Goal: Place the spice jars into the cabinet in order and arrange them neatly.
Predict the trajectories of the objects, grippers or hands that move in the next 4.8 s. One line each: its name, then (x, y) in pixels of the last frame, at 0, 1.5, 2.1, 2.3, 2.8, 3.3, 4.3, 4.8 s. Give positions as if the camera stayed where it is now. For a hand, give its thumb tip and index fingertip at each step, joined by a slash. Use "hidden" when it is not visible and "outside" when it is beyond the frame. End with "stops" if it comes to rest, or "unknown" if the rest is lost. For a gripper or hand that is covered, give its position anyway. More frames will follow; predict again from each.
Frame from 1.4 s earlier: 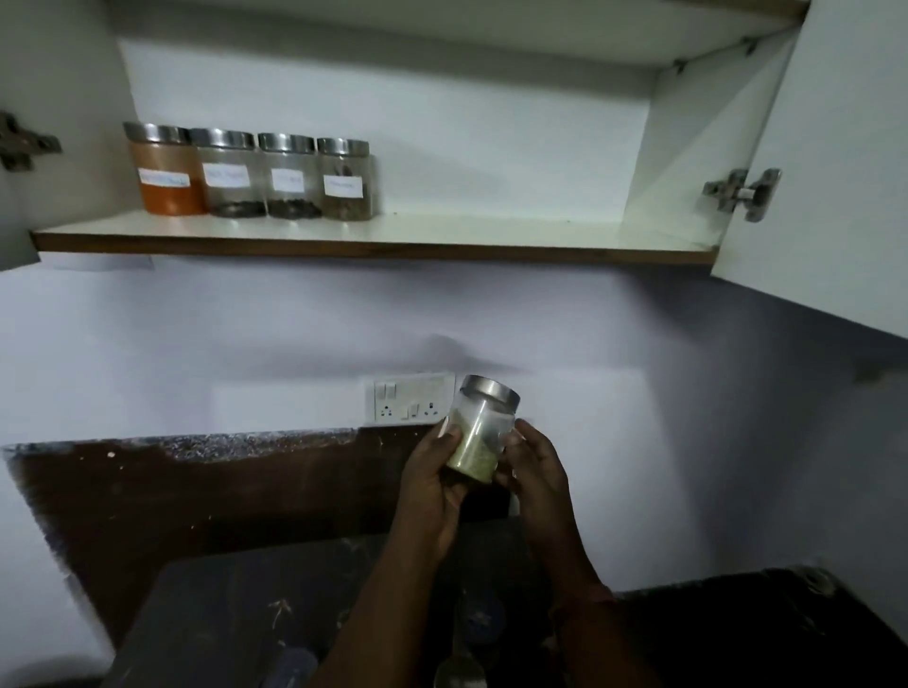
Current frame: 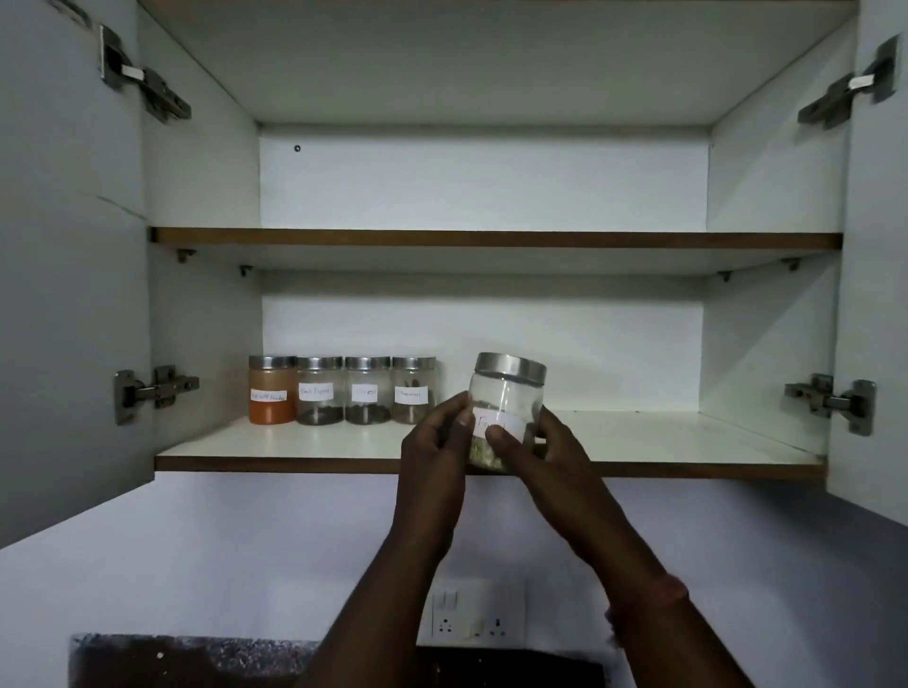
steel-lidded jar of green fennel seeds: (504, 411) (458, 381) stops
steel-lidded jar of brown whole spice: outside outside outside outside outside outside (477, 667) (497, 576)
left hand: (468, 413)/(471, 391) (447, 400)/(450, 409) (457, 539)/(480, 510) outside/(471, 665) outside outside (448, 664)/(458, 652) (468, 579)/(459, 555)
right hand: (489, 427)/(501, 402) (455, 399)/(482, 388) (501, 531)/(493, 513) outside outside outside (478, 676)/(484, 634) (487, 603)/(499, 555)

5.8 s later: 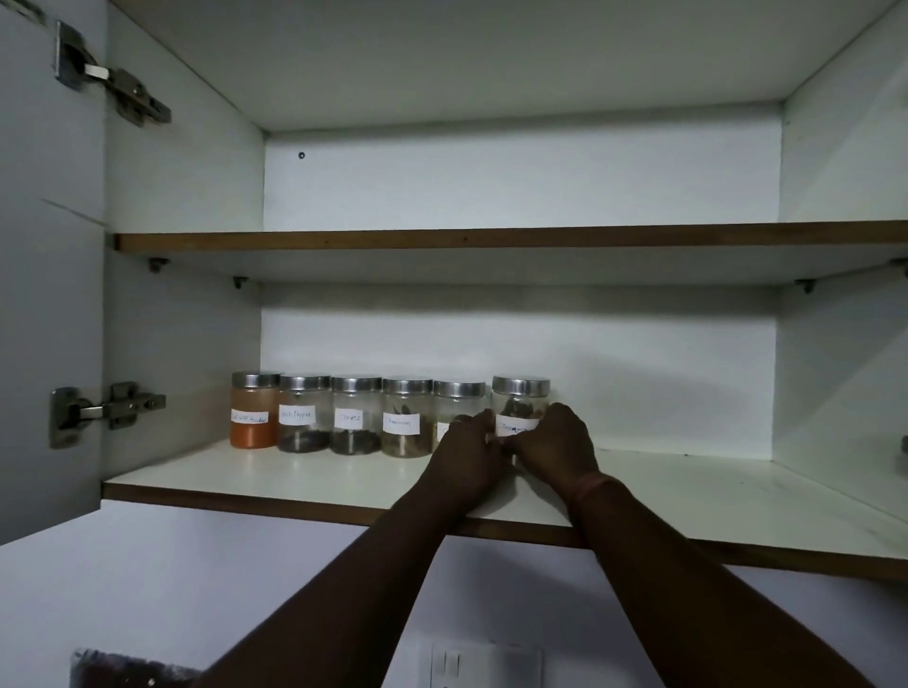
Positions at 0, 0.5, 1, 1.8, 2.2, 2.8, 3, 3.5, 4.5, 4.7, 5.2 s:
grey-lidded black pepper jar: outside outside outside outside outside outside outside outside (431, 653) (457, 587) (548, 430)
left hand: (498, 444)/(498, 431) (497, 455)/(507, 450) (484, 459)/(494, 432) outside outside outside outside outside outside/(348, 655) (385, 656)/(376, 582) (485, 473)/(488, 423)
right hand: (495, 447)/(528, 425) (493, 439)/(530, 431) (496, 439)/(527, 431) outside outside outside outside outside outside/(425, 658) (419, 652)/(439, 602) (503, 468)/(518, 468)

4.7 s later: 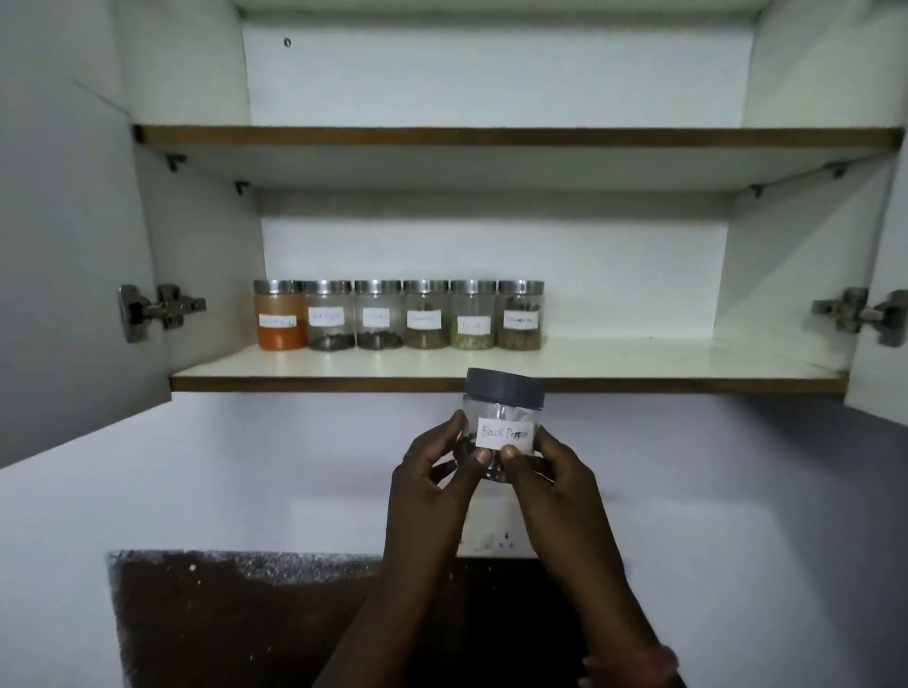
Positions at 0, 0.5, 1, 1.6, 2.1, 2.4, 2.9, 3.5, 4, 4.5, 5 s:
grey-lidded black pepper jar: (501, 424) (571, 300) (580, 300) (565, 307) stops
left hand: (482, 451)/(466, 407) (544, 323)/(539, 288) (569, 330)/(580, 321) (571, 340)/(574, 340) (578, 354)/(578, 328) (565, 401)/(591, 368) outside outside outside outside outside
right hand: (507, 445)/(510, 419) (559, 317)/(567, 319) (574, 325)/(591, 317) (571, 320)/(588, 318) (586, 322)/(590, 320) (608, 380)/(599, 368) outside outside outside outside outside

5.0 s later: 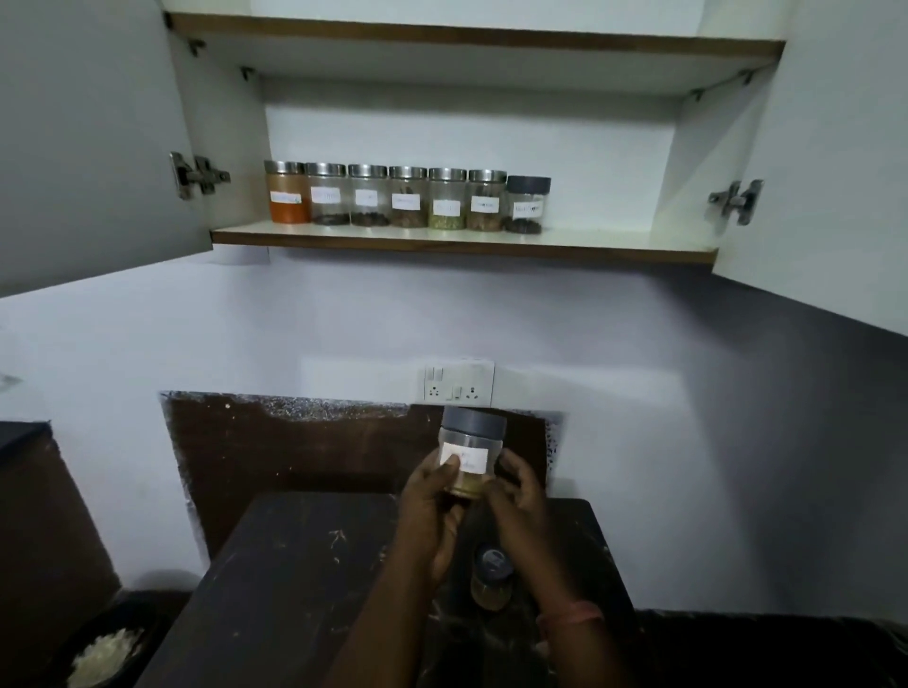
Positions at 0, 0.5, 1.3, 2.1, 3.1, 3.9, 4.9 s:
grey-lidded coriander powder jar: (468, 451) (476, 407) (522, 285) (588, 196) (568, 204) stops
grey-lidded garam masala jar: (492, 579) (492, 579) (492, 579) (492, 579) (492, 579) (492, 579) (482, 551)
left hand: (461, 464)/(467, 452) (443, 421)/(445, 402) (495, 292)/(498, 275) (582, 205)/(585, 205) (568, 206)/(584, 188) (471, 481)/(476, 488) (478, 528)/(471, 518)
right hand: (481, 479)/(501, 444) (487, 436)/(493, 407) (527, 306)/(543, 283) (581, 210)/(600, 208) (588, 194)/(581, 195) (495, 474)/(493, 474) (481, 542)/(486, 521)

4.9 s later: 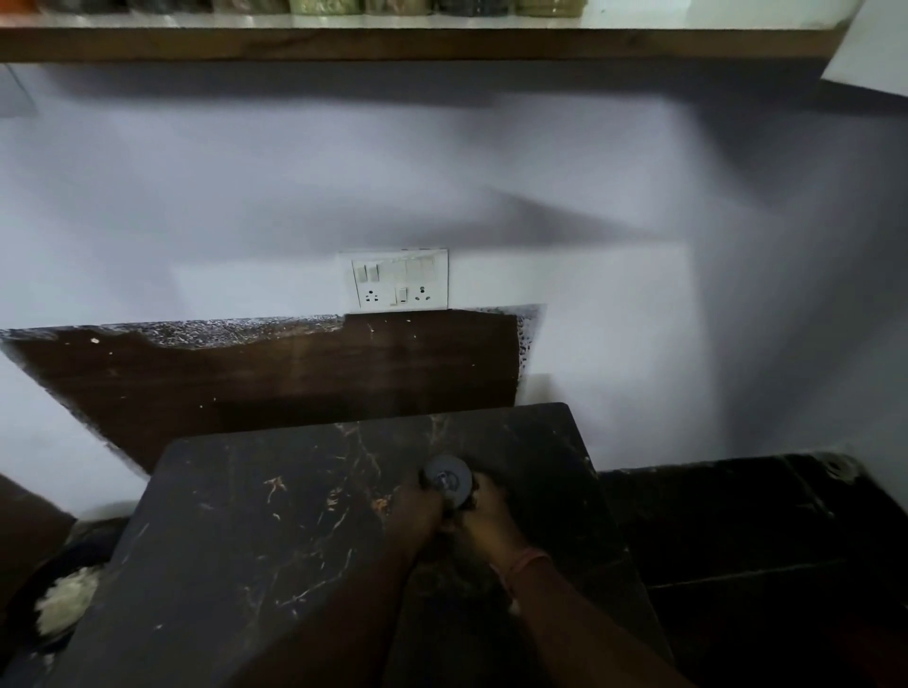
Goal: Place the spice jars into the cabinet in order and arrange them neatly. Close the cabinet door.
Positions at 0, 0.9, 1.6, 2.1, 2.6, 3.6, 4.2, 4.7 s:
grey-lidded garam masala jar: (447, 488) (412, 344) (459, 138) outside outside outside outside outside
left hand: (437, 489)/(428, 472) (414, 321)/(365, 275) (429, 160)/(426, 137) outside outside outside outside outside
right hand: (441, 507)/(445, 479) (428, 386)/(448, 317) (440, 196)/(471, 140) (558, 16)/outside outside outside outside outside

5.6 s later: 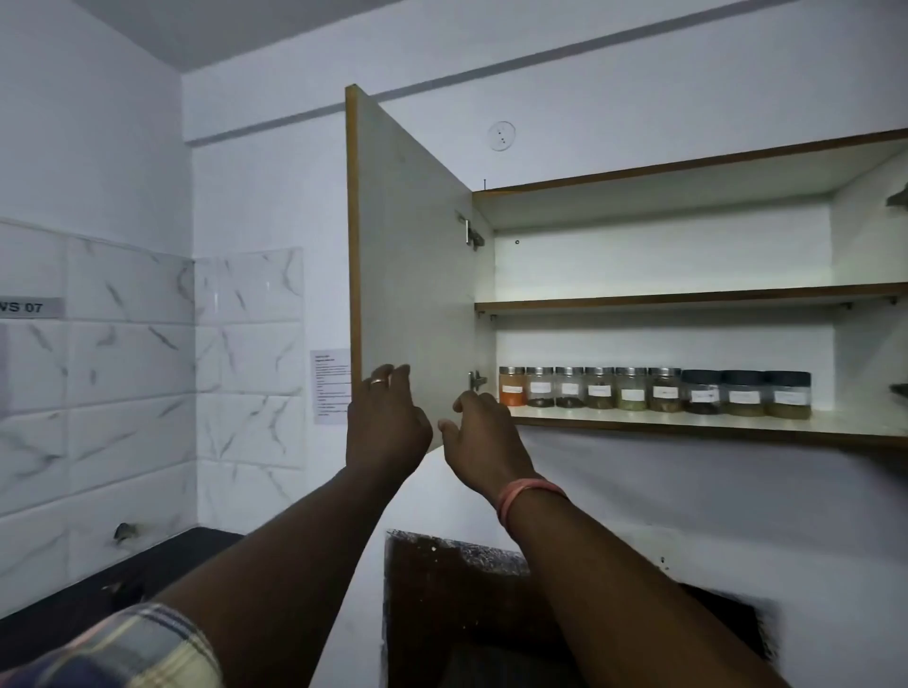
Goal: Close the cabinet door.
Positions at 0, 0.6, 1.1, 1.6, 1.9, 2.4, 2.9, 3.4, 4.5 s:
wood-grain cabinet door with white inside: (414, 277) (370, 291) (431, 319) (557, 315) (582, 313) (579, 314) (581, 312) (562, 305) (562, 305)
left hand: (408, 410)/(401, 368) (369, 350)/(363, 358) (511, 317)/(472, 288) (658, 349)/(605, 303) (670, 354)/(625, 307) (666, 354)/(626, 311) (665, 352)/(631, 309) (704, 383)/(697, 341) outside
right hand: (442, 421)/(453, 411) (349, 327)/(383, 317) (469, 268)/(499, 274) (627, 297)/(624, 321) (645, 311)/(641, 324) (646, 315)/(642, 332) (646, 326)/(643, 331) (716, 358)/(707, 365) outside

